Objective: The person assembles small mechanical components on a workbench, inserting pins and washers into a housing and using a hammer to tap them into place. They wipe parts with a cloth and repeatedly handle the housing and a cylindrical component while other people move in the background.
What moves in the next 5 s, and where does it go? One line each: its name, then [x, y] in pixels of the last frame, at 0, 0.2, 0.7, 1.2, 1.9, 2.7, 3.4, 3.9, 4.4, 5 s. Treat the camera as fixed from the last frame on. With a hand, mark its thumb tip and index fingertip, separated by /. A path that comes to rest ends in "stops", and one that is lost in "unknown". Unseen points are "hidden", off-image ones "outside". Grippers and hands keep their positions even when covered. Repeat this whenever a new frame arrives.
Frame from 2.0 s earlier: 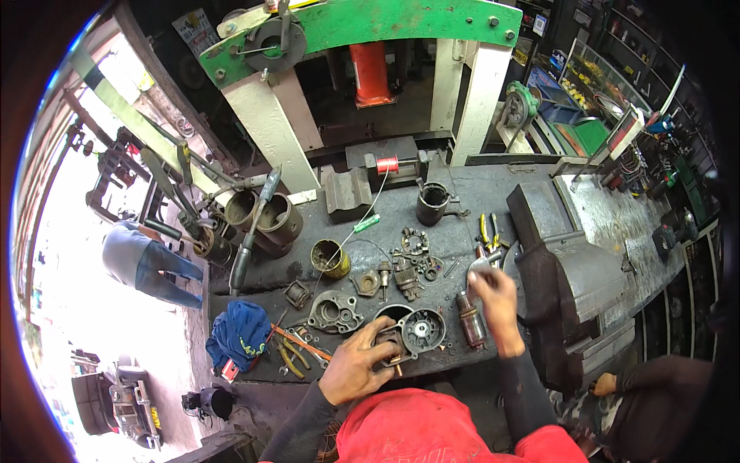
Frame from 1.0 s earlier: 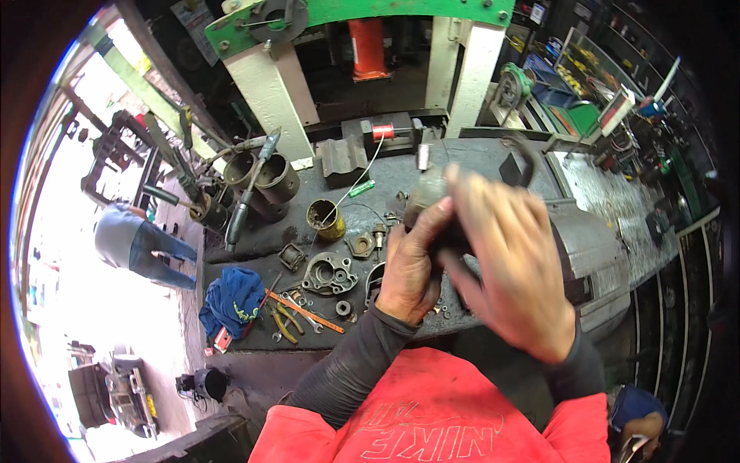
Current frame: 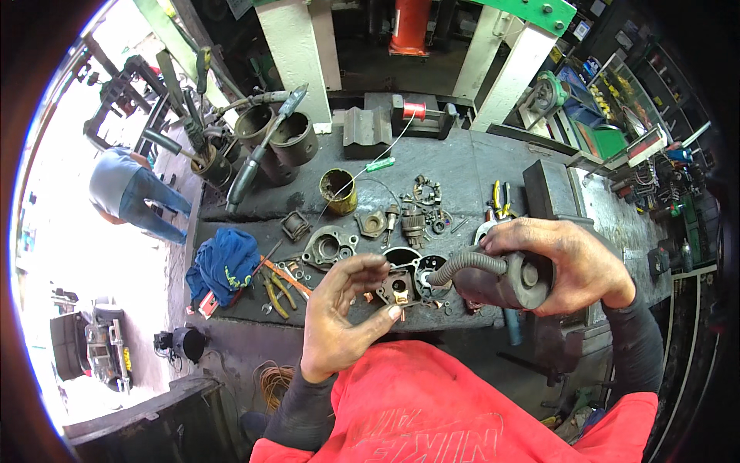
dark cylindrical motor casing with ribbed hose: [504, 279] [495, 264] [456, 276] [502, 280] [522, 297] [495, 285] [512, 293] [476, 291] [503, 301] [504, 271]
left hand: [395, 308]/[378, 258] [385, 301]/[362, 238] [404, 331]/[383, 249] [388, 329]/[369, 254] [382, 320]/[375, 275] [374, 308]/[367, 262] [483, 320]/[498, 252] [425, 326]/[422, 232] [463, 345]/[472, 261] [472, 307]/[469, 242]
right hand: [527, 307]/[496, 247] [515, 297]/[492, 224] [457, 310]/[465, 240] [513, 307]/[529, 245] [560, 304]/[532, 270] [482, 304]/[532, 265] [486, 322]/[551, 281] [449, 337]/[488, 271] [534, 276]/[497, 278] [478, 302]/[520, 237]

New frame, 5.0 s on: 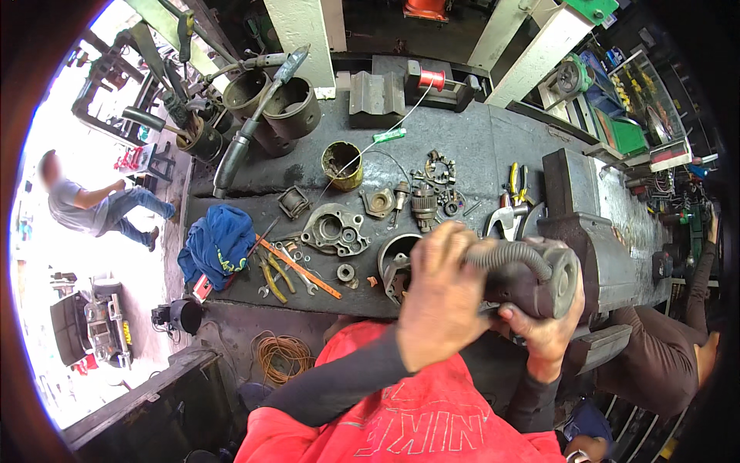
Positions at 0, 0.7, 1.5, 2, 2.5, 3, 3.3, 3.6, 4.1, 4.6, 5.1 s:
dark cylindrical motor casing with ribbed hose: [526, 280] [487, 285] [532, 277] [549, 286] [532, 293] [535, 285] [509, 286] [482, 287] [469, 291] [475, 289] [535, 254]
starter housing with copper terminal: [400, 278] [400, 278] [400, 278] [400, 278] [400, 278] [400, 278] [400, 278] [400, 278] [416, 286] stops
left hand: [487, 311]/[492, 244] [412, 326]/[397, 263] [402, 319]/[380, 261] [525, 303]/[544, 257] [499, 303]/[509, 284] [453, 297]/[456, 263] [379, 291]/[372, 254] [378, 314]/[368, 271] [385, 308]/[384, 271] [385, 307]/[385, 271] [366, 319]/[352, 270]
right hand: [496, 313]/[546, 242] [470, 321]/[495, 249] [536, 308]/[546, 244] [578, 296]/[552, 255] [570, 292]/[538, 258] [533, 314]/[569, 250] [480, 317]/[546, 256] [451, 310]/[516, 260] [435, 318]/[499, 264] [443, 318]/[509, 261] [545, 261]/[561, 230]

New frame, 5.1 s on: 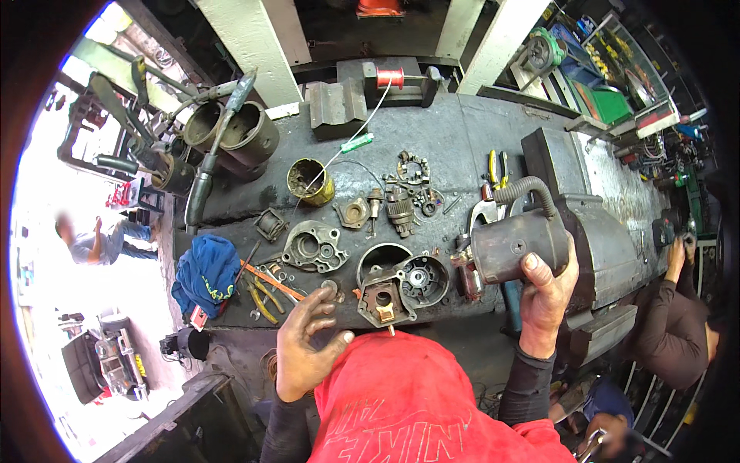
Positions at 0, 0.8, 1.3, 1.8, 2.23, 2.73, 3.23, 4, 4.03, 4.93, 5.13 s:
dark cylindrical motor casing with ribbed hose: [516, 249] [524, 270] [522, 272] [530, 289] [526, 290] [531, 291] [532, 286] [534, 290] [535, 290] [491, 311] [494, 312]
grey cast cover plate with holes: [313, 247] [313, 247] [315, 248] [317, 242] [376, 270] [418, 294] [417, 297] [419, 301] [419, 301] [402, 304] [403, 297]
left hand: [350, 334]/[329, 287] [378, 321]/[354, 262] [308, 277]/[292, 238] [319, 267]/[296, 228] [373, 301]/[329, 248] [410, 326]/[380, 276] [408, 331]/[380, 280] [409, 333]/[381, 284] [409, 332]/[381, 283] [417, 326]/[386, 272] [416, 328]/[385, 274]
right hand: [526, 257]/[544, 218] [536, 282]/[551, 250] [532, 282]/[544, 252] [539, 301]/[554, 269] [538, 304]/[550, 272] [543, 302]/[553, 274] [542, 295]/[551, 267] [542, 301]/[561, 264] [543, 304]/[566, 263] [446, 361]/[549, 267] [449, 362]/[551, 270]

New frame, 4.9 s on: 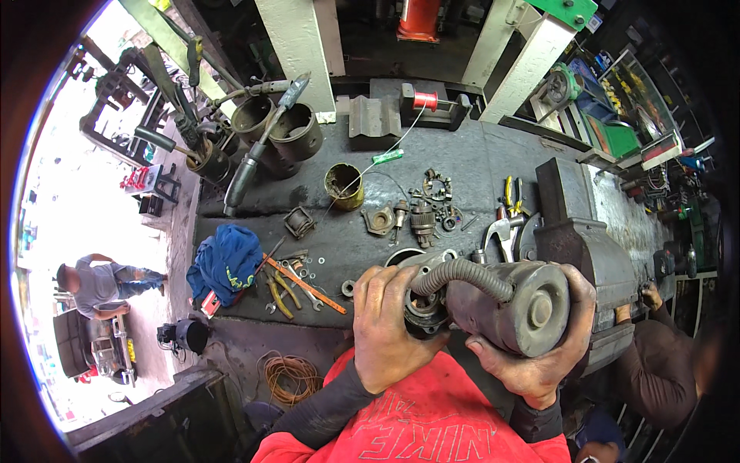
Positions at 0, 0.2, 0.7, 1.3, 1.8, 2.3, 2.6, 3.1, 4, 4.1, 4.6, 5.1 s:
dark cylindrical motor casing with ribbed hose: [509, 306] [511, 308] [582, 271] [499, 198] [468, 177] [480, 173] stops
grey cast cover plate with holes: [428, 299] [429, 293] [375, 266] [328, 261] [344, 246] stops
left hand: [436, 324]/[418, 268] [435, 326]/[416, 269] [380, 298]/[332, 252] [330, 282]/[305, 250] [343, 265]/[324, 232] [388, 330]/[389, 300] [392, 328]/[403, 306] [390, 319]/[401, 300] [397, 318]/[405, 297] [397, 319]/[404, 298] [394, 321]/[398, 299] [398, 324]/[399, 302]
right hand: [467, 350]/[559, 264] [469, 351]/[561, 268] [591, 285]/[595, 227] [489, 188]/[509, 178] [467, 183]/[467, 171] [480, 232]/[492, 212] [446, 304]/[457, 279] [473, 316]/[477, 309] [449, 313]/[451, 311] [451, 314]/[451, 313] [458, 317]/[453, 312] [455, 336]/[457, 316]

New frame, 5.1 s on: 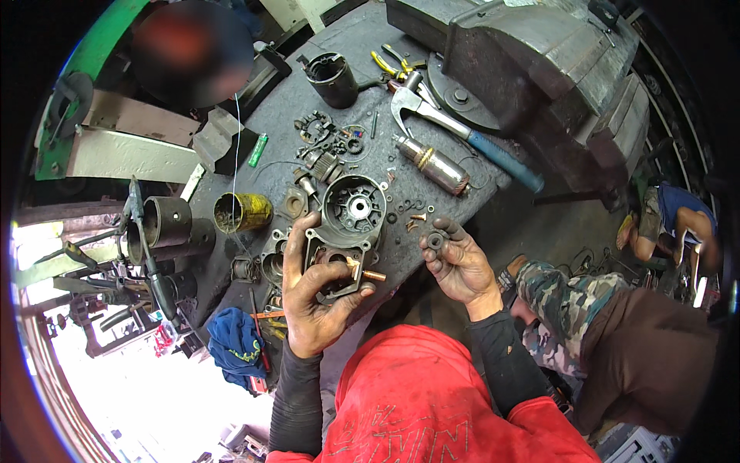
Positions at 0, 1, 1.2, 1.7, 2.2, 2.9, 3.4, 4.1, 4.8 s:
black insulating bushing: [435, 241] [434, 244] [422, 259] [385, 272] [374, 268] [373, 275] [370, 276] [369, 279] [367, 269]
right hand: [451, 246]/[436, 224] [423, 256]/[428, 233] [417, 271]/[426, 249] [387, 289]/[391, 259] [380, 283]/[378, 261] [393, 292]/[381, 265] [438, 216]/[438, 204] [389, 195]/[384, 189] [394, 286]/[405, 274]

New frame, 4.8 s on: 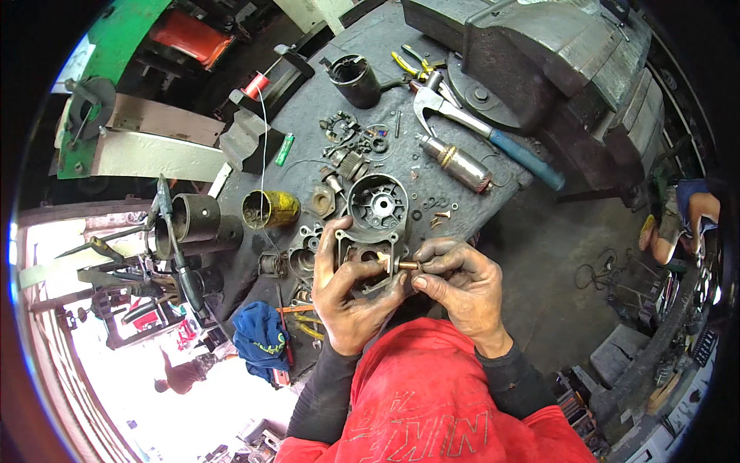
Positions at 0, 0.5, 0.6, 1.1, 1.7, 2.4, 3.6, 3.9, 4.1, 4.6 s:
small hex nut: hidden hidden hidden hidden hidden hidden [439, 276] [444, 283] [444, 287] [456, 286]
right hand: [417, 281]/[428, 269] [414, 278]/[422, 261] [411, 275]/[418, 257] [406, 269]/[409, 255] [480, 194]/[479, 188] [418, 205]/[416, 192] [437, 294]/[441, 266] [441, 300]/[444, 271] [442, 304]/[444, 273] [461, 300]/[454, 268]

